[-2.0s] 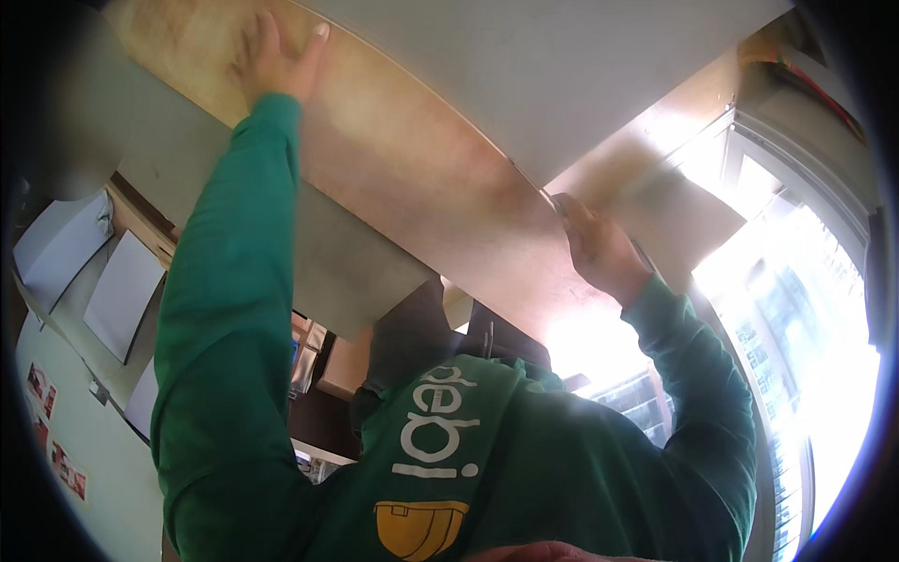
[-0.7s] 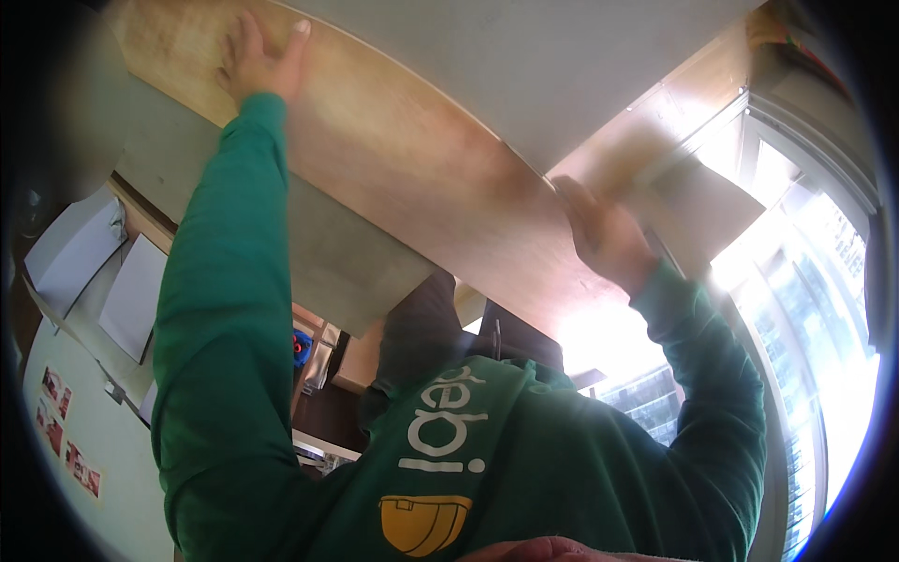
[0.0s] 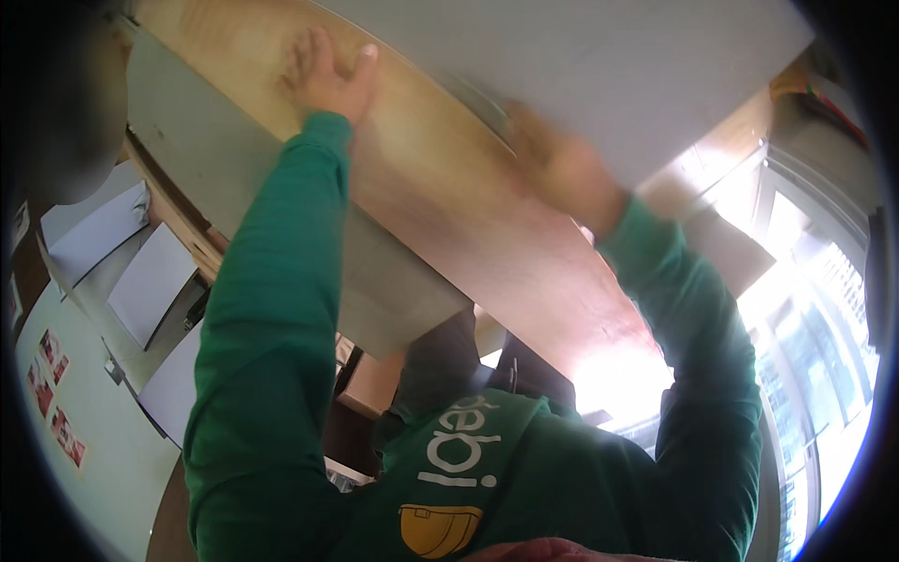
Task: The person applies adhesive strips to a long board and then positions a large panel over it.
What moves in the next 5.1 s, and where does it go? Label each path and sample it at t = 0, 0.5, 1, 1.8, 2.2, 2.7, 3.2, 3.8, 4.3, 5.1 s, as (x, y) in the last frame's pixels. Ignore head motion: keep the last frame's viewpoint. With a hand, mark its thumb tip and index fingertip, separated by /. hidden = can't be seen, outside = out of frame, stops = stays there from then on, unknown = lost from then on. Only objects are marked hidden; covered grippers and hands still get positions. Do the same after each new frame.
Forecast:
long plywood board: (414, 166) (414, 166) (414, 166) (414, 166) (414, 166) (414, 166) (400, 131) (367, 108) (427, 42) (339, 125)
utility knife: (492, 110) (402, 46) (585, 241) (548, 184) (588, 231) (631, 225) (626, 258) (640, 281) (685, 270) (652, 282)
right hand: (518, 133)/(510, 113) (430, 64)/(425, 58) (611, 263)/(602, 238) (572, 212)/(564, 186) (608, 260)/(599, 232) (613, 260)/(624, 255) (606, 281)/(614, 273) (617, 305)/(623, 298) (662, 287)/(663, 285) (627, 305)/(631, 298)

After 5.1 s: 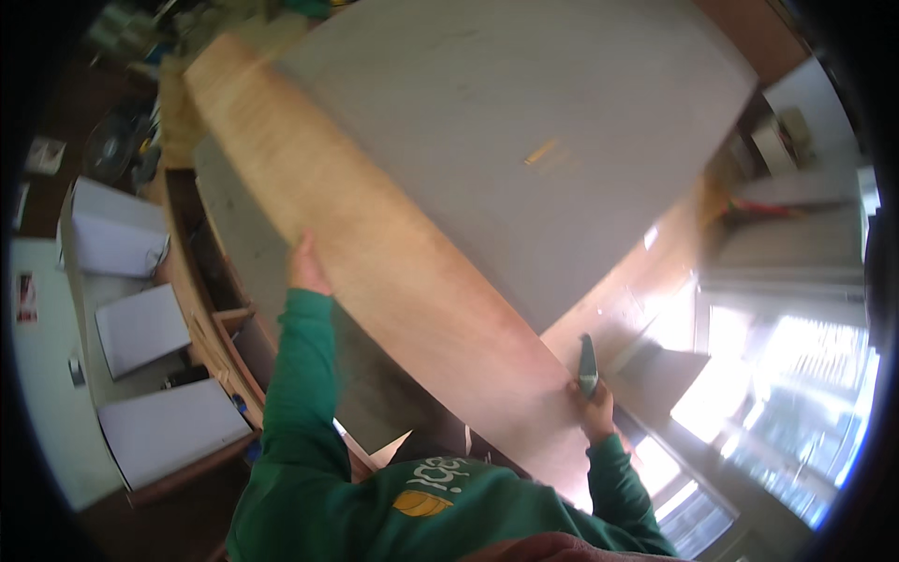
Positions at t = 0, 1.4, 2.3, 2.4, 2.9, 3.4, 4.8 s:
long plywood board: (382, 260) (438, 234) (479, 181) (477, 181) (469, 231) (450, 186) (472, 199)
utility knife: (587, 368) (657, 234) (655, 255) (658, 257) (602, 238) (608, 271) (624, 275)
left hand: (303, 231)/(313, 224) (348, 249)/(351, 238) (404, 162)/(405, 161) (403, 163)/(405, 163) (322, 154)/(335, 154) (369, 142)/(372, 144) (403, 151)/(405, 169)
right hand: (571, 385)/(574, 384) (652, 253)/(654, 256) (643, 273)/(646, 280) (646, 273)/(649, 281) (585, 266)/(599, 269) (594, 282)/(598, 290) (607, 290)/(609, 291)

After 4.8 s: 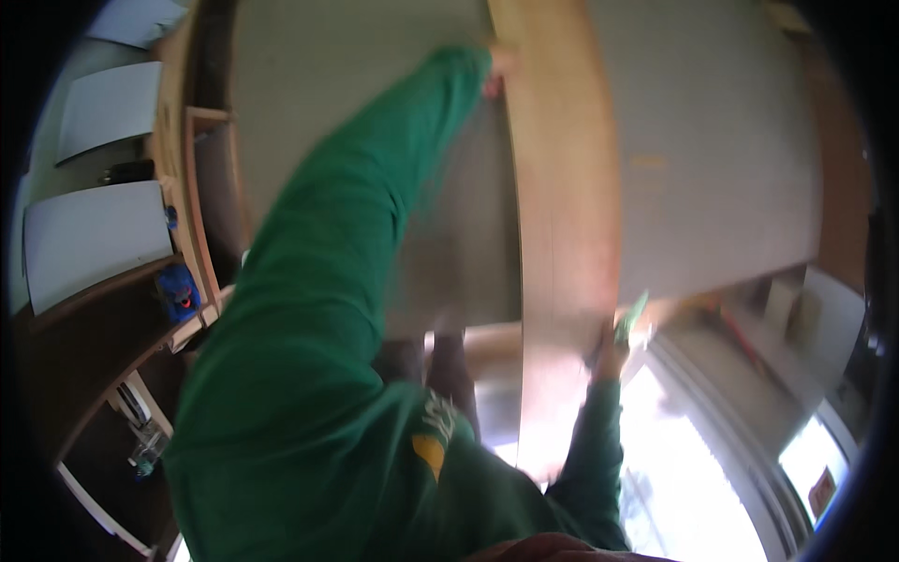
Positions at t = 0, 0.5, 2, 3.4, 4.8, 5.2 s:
long plywood board: (566, 155) (574, 199) (557, 103) (559, 81) (568, 83) hidden
utility knife: (631, 320) (633, 320) (592, 90) (609, 50) (547, 75) hidden
narrow gray laminate sheet: (309, 98) (309, 98) (309, 98) (309, 98) (338, 108) (350, 113)
left hand: (529, 54)/(511, 70) (518, 78)/(501, 45) (305, 100)/(276, 102) (523, 66)/(500, 42) (320, 82)/(299, 87) (295, 91)/(288, 104)
right hand: (610, 321)/(609, 321) (615, 321)/(610, 323) (578, 105)/(602, 89) (594, 64)/(598, 64) (537, 95)/(554, 66) unknown

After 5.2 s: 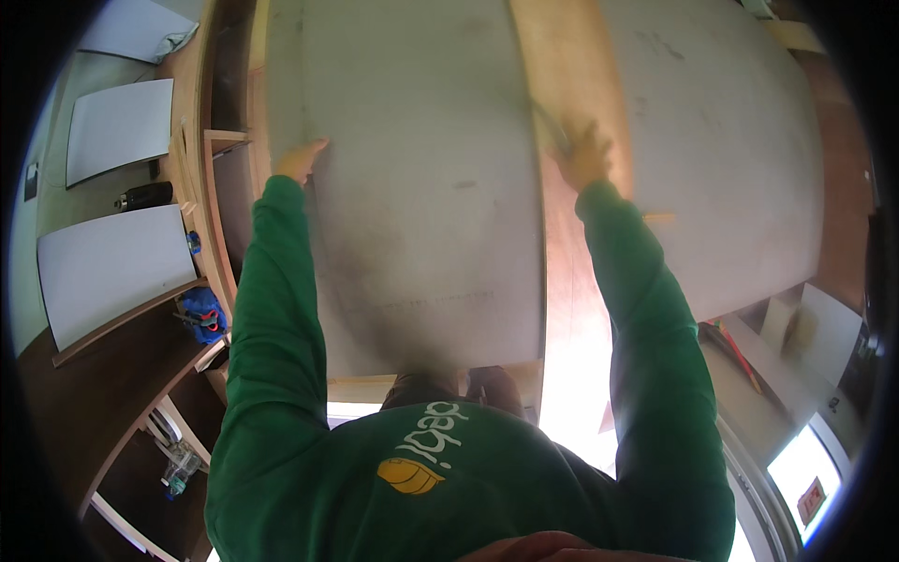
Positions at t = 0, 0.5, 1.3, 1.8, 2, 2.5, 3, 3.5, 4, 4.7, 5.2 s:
long plywood board: hidden hidden hidden (595, 159) (582, 213) (633, 361) (597, 341) (594, 294) (596, 292) (491, 311) (372, 443)
utility knife: hidden hidden hidden (578, 121) (604, 184) (623, 415) (613, 416) (626, 392) (635, 370) (525, 394) (438, 398)
narrow gray laminate sheet: (386, 176) (392, 184) (403, 167) (350, 214) (306, 274) (344, 231) (336, 365) (302, 444) (264, 490) (235, 413) (236, 404)
left hand: (325, 142)/(316, 152) (314, 111)/(305, 121) (304, 174)/(312, 184) (239, 167)/(250, 167) (193, 177)/(191, 160) (217, 231)/(189, 234) (242, 414)/(224, 391) (274, 504)/(265, 494) (257, 525)/(256, 521) (231, 458)/(234, 461) (247, 465)/(246, 463)

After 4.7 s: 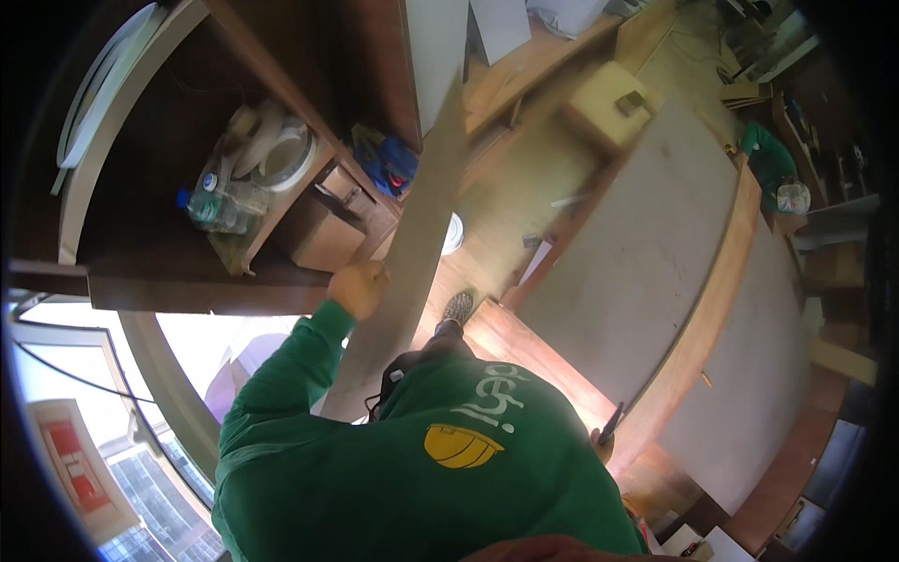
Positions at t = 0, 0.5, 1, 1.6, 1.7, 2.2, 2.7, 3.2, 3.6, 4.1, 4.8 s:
utility knife: (611, 423) (638, 366) (713, 215) (539, 240) (505, 275) (450, 297) (564, 352) (582, 374) (586, 384) (592, 387) (595, 395)
narrow gray laminate sheet: (417, 253) (440, 249) (507, 290) (485, 257) (463, 256) (381, 276) (291, 360) (302, 404) (294, 377) (272, 322) (262, 318)
left hand: (388, 275)/(373, 281) (401, 299)/(397, 296) (467, 351)/(470, 342) (428, 313)/(424, 292) (399, 245)/(399, 245) (352, 137)/(347, 159) (223, 358)/(226, 345) (251, 400)/(259, 402) (260, 388)/(264, 394) (255, 328)/(256, 331) (243, 313)/(247, 329)
right hand: (599, 431)/(606, 433) (614, 368)/(613, 373) (680, 212)/(668, 213) (496, 256)/(508, 248) (474, 276)/(487, 266) (427, 308)/(431, 288) (543, 366)/(546, 357) (567, 385)/(574, 379) (572, 394)/(582, 390) (577, 397)/(586, 394) (577, 406)/(587, 404)

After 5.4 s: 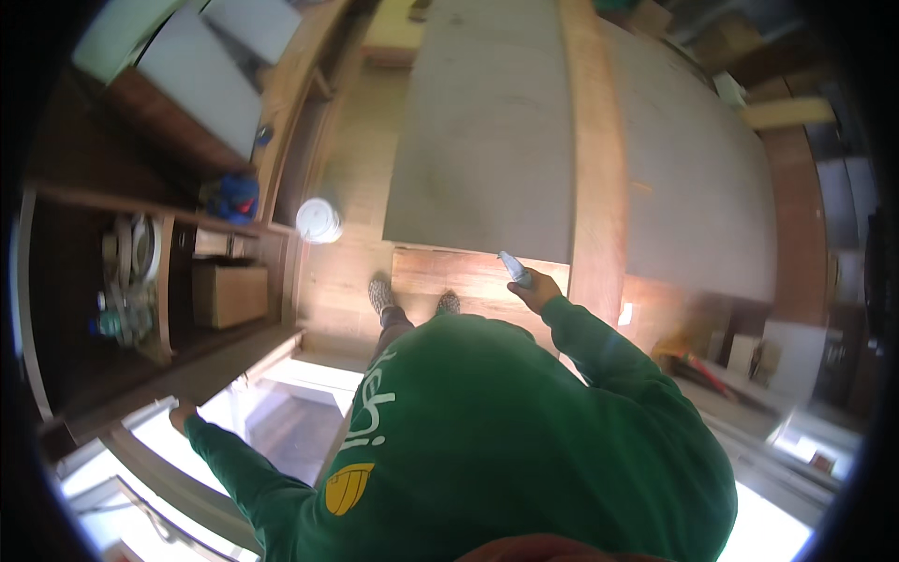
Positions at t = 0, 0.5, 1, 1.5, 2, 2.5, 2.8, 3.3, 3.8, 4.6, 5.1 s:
long plywood board: (600, 190) (600, 190) (600, 190) (600, 190) (600, 190) (600, 190) (600, 190) (610, 246) (615, 233) (626, 251) (635, 266)
utility knife: (515, 270) (528, 311) hidden hidden hidden (510, 346) (527, 395) (600, 396) (599, 393) (591, 402) (593, 405)
left hand: (180, 397)/(179, 407) (309, 313)/(306, 313) (308, 314)/(304, 307) (316, 328)/(314, 336) (319, 360)/(317, 365) (295, 325)/(294, 324) (292, 264)/(289, 271) (375, 275)/(369, 278) (473, 303)/(461, 296) (540, 303)/(527, 308) (553, 273)/(544, 280)
right hand: (511, 286)/(519, 273) (523, 329)/(527, 321) (524, 363)/(526, 365) (540, 303)/(546, 304) (518, 315)/(520, 314) (495, 367)/(507, 368) (500, 403)/(501, 409) (583, 402)/(587, 406) (581, 398)/(582, 401) (580, 402)/(575, 406) (583, 404)/(576, 413)

